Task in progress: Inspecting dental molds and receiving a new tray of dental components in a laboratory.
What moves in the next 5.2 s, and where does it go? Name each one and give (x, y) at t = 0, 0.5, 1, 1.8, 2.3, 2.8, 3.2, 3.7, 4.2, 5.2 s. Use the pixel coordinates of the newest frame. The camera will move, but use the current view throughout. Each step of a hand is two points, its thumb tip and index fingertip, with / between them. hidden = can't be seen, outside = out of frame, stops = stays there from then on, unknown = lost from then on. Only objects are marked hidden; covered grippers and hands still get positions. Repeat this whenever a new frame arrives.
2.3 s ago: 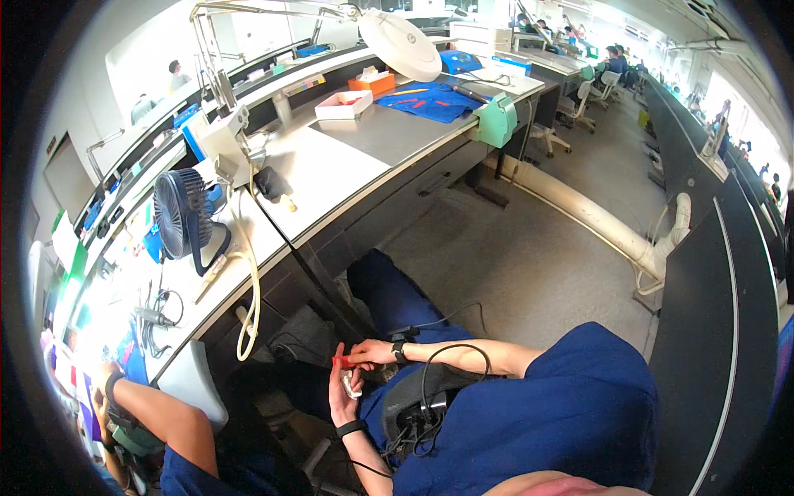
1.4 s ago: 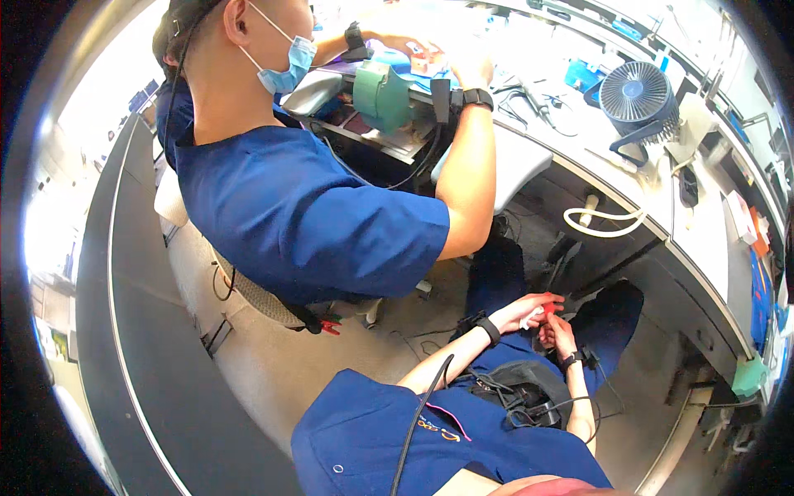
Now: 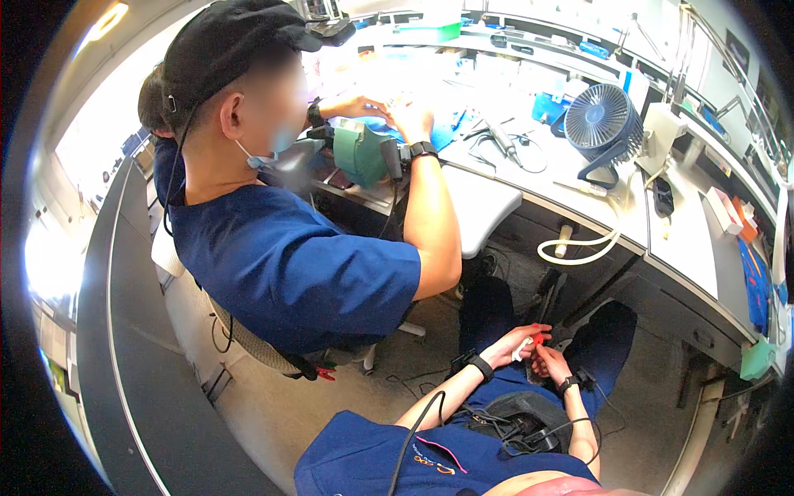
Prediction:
left hand: (539, 329)/(550, 330) (544, 335)/(555, 337) (547, 346)/(555, 340) (545, 351)/(553, 336) (545, 346)/(549, 321) (541, 340)/(547, 326) (539, 337)/(546, 330) (532, 326)/(539, 324) (535, 330)/(543, 322) (544, 334)/(554, 330)
right hand: (541, 346)/(534, 358) (540, 345)/(532, 356) (542, 348)/(541, 340) (541, 348)/(540, 340) (537, 346)/(536, 342) (535, 345)/(534, 341) (534, 344)/(534, 338) (530, 343)/(523, 358) (535, 344)/(527, 349) (544, 345)/(536, 353)

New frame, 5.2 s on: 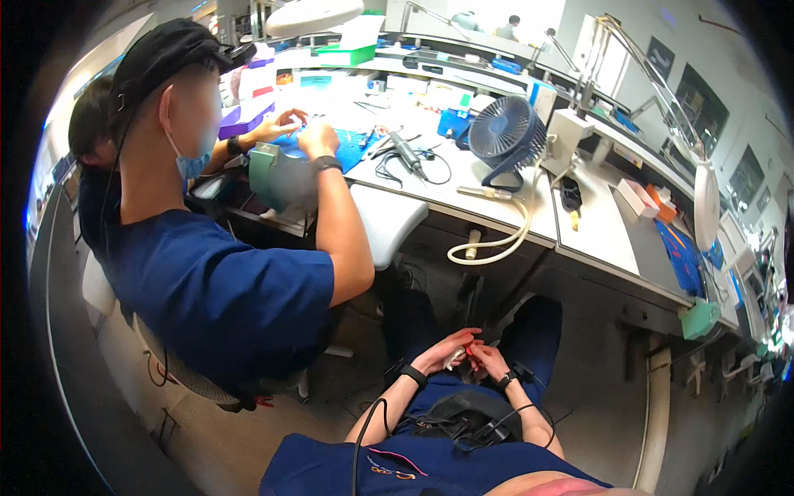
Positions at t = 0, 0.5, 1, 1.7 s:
left hand: (471, 336)/(481, 332) (473, 337)/(482, 335) (476, 353)/(488, 342) (467, 340)/(473, 327)

